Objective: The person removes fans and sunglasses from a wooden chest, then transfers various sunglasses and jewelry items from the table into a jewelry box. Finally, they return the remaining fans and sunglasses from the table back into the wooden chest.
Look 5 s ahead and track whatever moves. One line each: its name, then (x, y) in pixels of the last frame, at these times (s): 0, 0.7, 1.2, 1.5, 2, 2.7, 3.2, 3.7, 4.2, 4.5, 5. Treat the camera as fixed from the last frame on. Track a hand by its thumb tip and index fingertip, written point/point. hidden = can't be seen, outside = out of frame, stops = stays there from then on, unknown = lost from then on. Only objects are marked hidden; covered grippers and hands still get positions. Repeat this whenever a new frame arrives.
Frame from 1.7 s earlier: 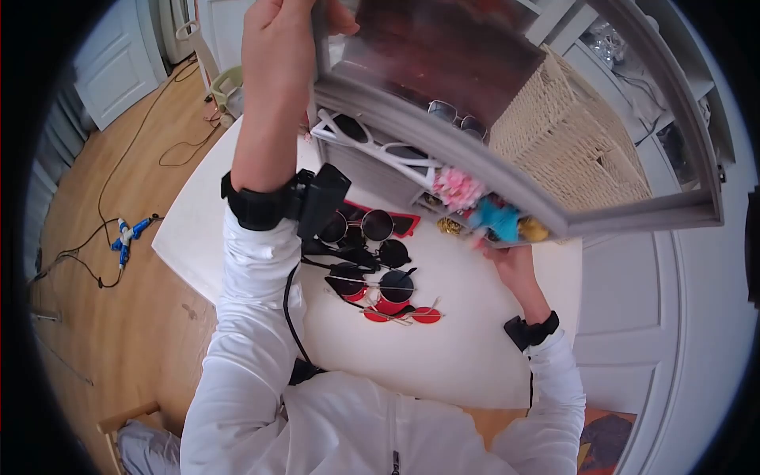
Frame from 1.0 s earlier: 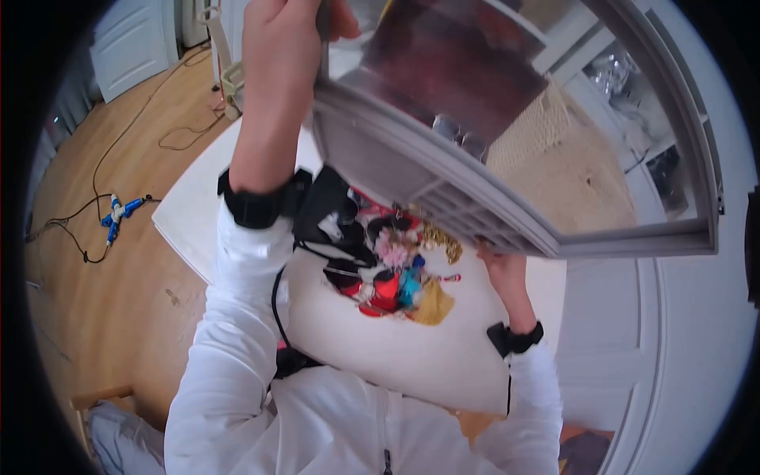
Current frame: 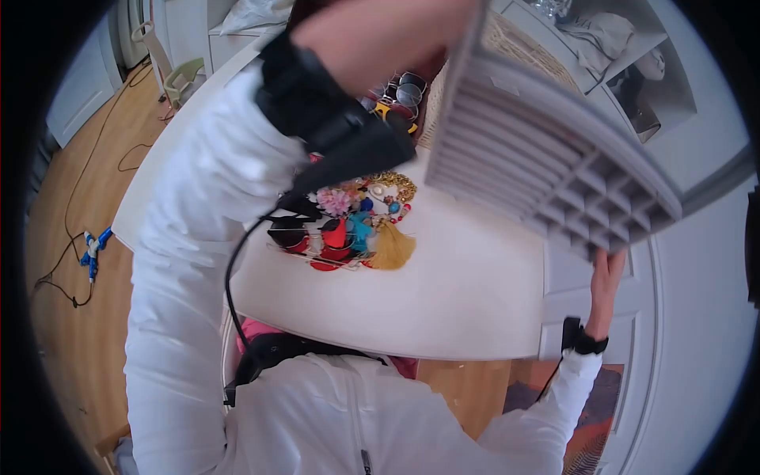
gray jewelry box with glass lid: (546, 160) (482, 224) (456, 217) (451, 209) (450, 219) (448, 218) stops
black sunglasses with gold studs: (291, 214) (291, 214) (291, 214) (291, 214) (291, 214) (291, 214) (291, 214) (284, 153) (448, 167) (429, 179) (426, 179)
white cat-eye sunglasses: hidden hidden hidden (236, 136) (236, 136) (236, 136) (236, 136) (236, 136) (236, 136) (236, 136) (258, 163)
left hand: outside (464, 130)/(459, 119) (432, 131)/(424, 115) (432, 132)/(421, 119) (360, 131)/(369, 115) (376, 117)/(379, 110) (245, 201)/(254, 177) (257, 150)/(259, 149) (312, 140)/(326, 86) (250, 143)/(247, 114) (231, 159)/(236, 143)
right hand: (601, 257)/(610, 239) (535, 272)/(539, 249) (524, 271)/(528, 249) (525, 272)/(530, 251) (520, 278)/(527, 259) (519, 284)/(526, 264) (523, 280)/(531, 258) (449, 208)/(443, 179) (464, 178)/(459, 167) (445, 184)/(443, 174) (452, 177)/(454, 166)

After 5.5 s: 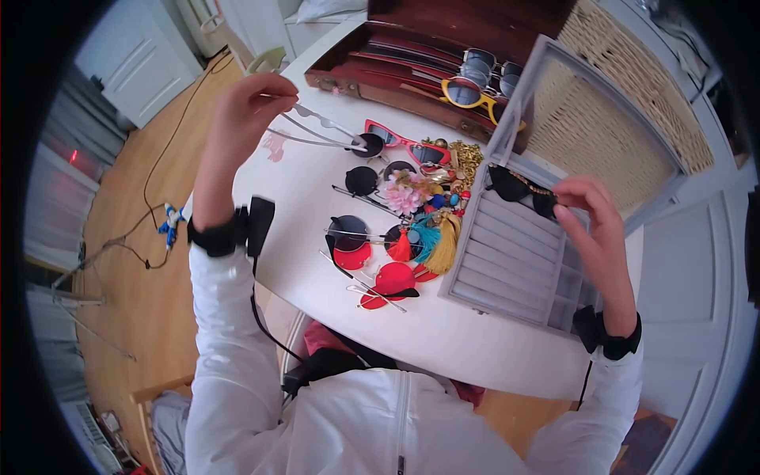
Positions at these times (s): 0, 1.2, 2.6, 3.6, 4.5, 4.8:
white cat-eye sunglasses: (318, 123) (520, 239) (531, 215) stops
red cat-eye sunglasses: (407, 144) (407, 144) (431, 151) (459, 126) (520, 232) (521, 231)
left hand: (291, 105)/(296, 99) (433, 190)/(444, 172) (461, 140)/(465, 121) (415, 123)/(417, 107) (490, 214)/(488, 206) (491, 210)/(493, 200)
right hand: (561, 209)/(558, 192) (550, 263)/(538, 235) (591, 235)/(598, 218) (611, 266)/(623, 240) (556, 248)/(553, 232) (557, 245)/(554, 231)

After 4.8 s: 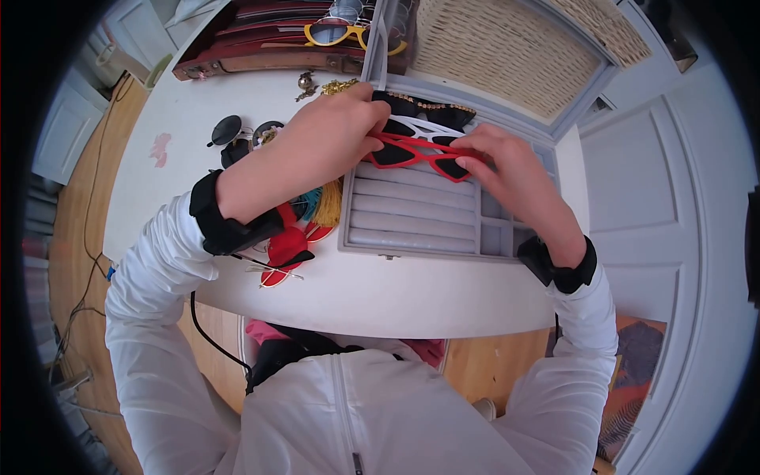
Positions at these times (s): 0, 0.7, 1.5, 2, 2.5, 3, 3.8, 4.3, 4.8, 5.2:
round dark sunglasses with metal rims: (247, 132) (247, 132) (247, 132) (247, 132) (247, 132) (247, 132) (414, 161) (417, 168) stops
left hand: (371, 140)/(369, 128) (370, 112)/(368, 99) (370, 147)/(367, 134) (372, 143)/(368, 131) (362, 131)/(367, 109) (219, 139)/(226, 111) (368, 153)/(366, 133) (385, 167)/(378, 152) (368, 156)/(363, 136) (228, 140)/(232, 120)
right hand: (466, 160)/(460, 145) (475, 142)/(478, 133) (468, 178)/(475, 162) (464, 173)/(474, 160) (485, 159)/(493, 140) (560, 132)/(561, 120) (471, 177)/(462, 144) (466, 170)/(472, 165) (470, 171)/(476, 163) (476, 169)/(485, 162)

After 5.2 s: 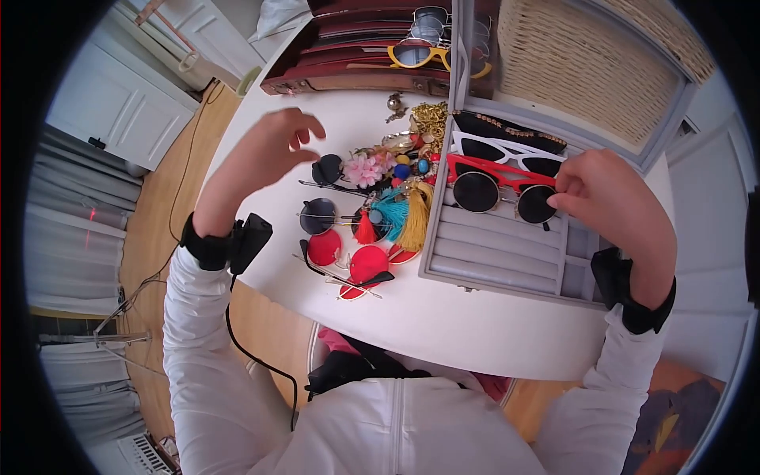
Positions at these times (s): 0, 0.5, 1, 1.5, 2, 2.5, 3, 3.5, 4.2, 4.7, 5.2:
round black-framed sunglasses: (347, 176) (322, 173) (492, 228) (504, 231) stops
round blue-gray sunglasses with gold rims: (343, 220) (343, 220) (343, 220) (343, 220) (343, 220) (343, 220) (310, 208) (487, 240) (501, 257) (505, 257) (505, 262)
left hand: (316, 156)/(319, 138) (292, 167)/(293, 154) (474, 192)/(465, 187) (464, 222)/(484, 198) (461, 224)/(467, 196) (315, 190)/(320, 159) (283, 201)/(284, 193) (431, 200)/(431, 198) (458, 254)/(461, 240) (459, 251)/(444, 240) (451, 248)/(435, 240)
right hand: (562, 203)/(571, 196) (592, 174)/(598, 164) (530, 225)/(521, 139) (537, 226)/(550, 213) (553, 237)/(555, 214) (575, 221)/(586, 191) (577, 203)/(587, 174) (526, 255)/(519, 172) (538, 254)/(547, 243) (534, 262)/(546, 244) (540, 252)/(548, 241)

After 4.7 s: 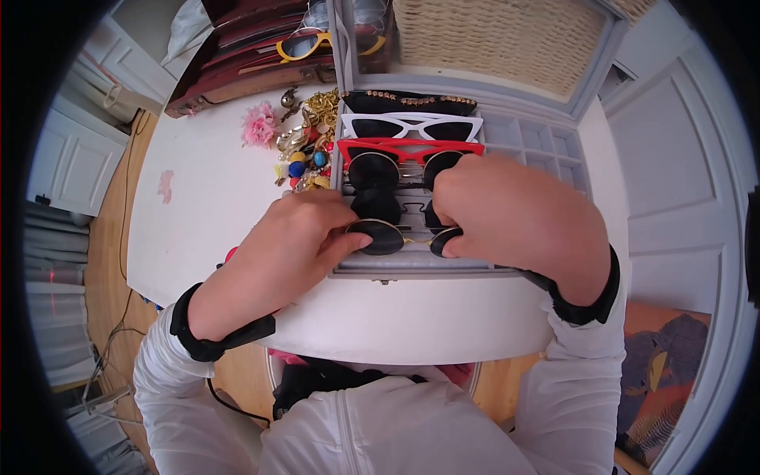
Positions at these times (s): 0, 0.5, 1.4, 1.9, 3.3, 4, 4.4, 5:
round red-lens sunglasses: hidden hidden (253, 275) (228, 265) (372, 277) (407, 254) stops
left hand: (360, 243)/(343, 235) (351, 242)/(332, 237) (220, 291)/(217, 263) (188, 270)/(184, 265) (311, 253)/(313, 250) (346, 256)/(347, 231) (348, 255)/(343, 227) (345, 252)/(344, 225)
right hand: (451, 239)/(462, 216) (455, 227)/(462, 213) (513, 190)/(516, 158) (491, 214)/(491, 172) (449, 252)/(451, 211) (462, 260)/(471, 229) (460, 259)/(469, 223) (466, 256)/(470, 227)

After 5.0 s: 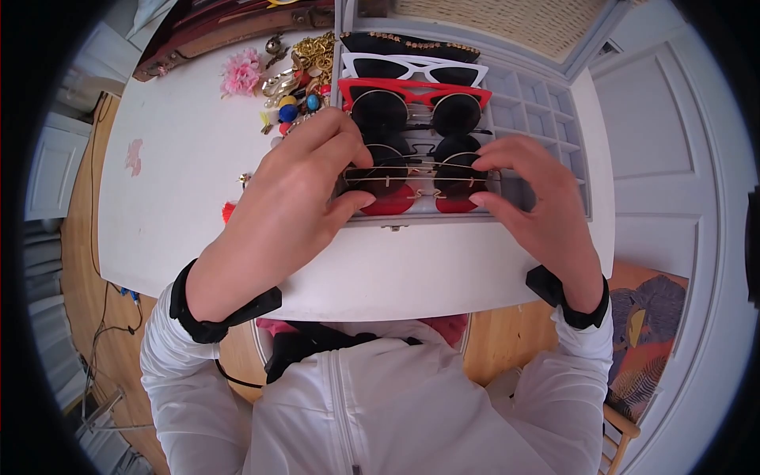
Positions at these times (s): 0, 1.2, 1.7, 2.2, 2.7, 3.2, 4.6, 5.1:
small oval red sunglasses: hidden (264, 229) (360, 52) (435, 77) (441, 90) (429, 101) (414, 128) (414, 128)
left hand: (353, 198)/(356, 166) (213, 273)/(225, 242) (264, 61)/(278, 54) (345, 84)/(335, 63) (342, 133)/(351, 118) (337, 143)/(350, 127) (248, 86)/(259, 58) (232, 91)/(236, 66)
right hand: (481, 198)/(489, 168) (507, 185)/(508, 156) (473, 75)/(450, 42) (488, 87)/(471, 75) (491, 100)/(483, 83) (478, 105)/(465, 89) (497, 102)/(498, 93) (513, 84)/(518, 85)

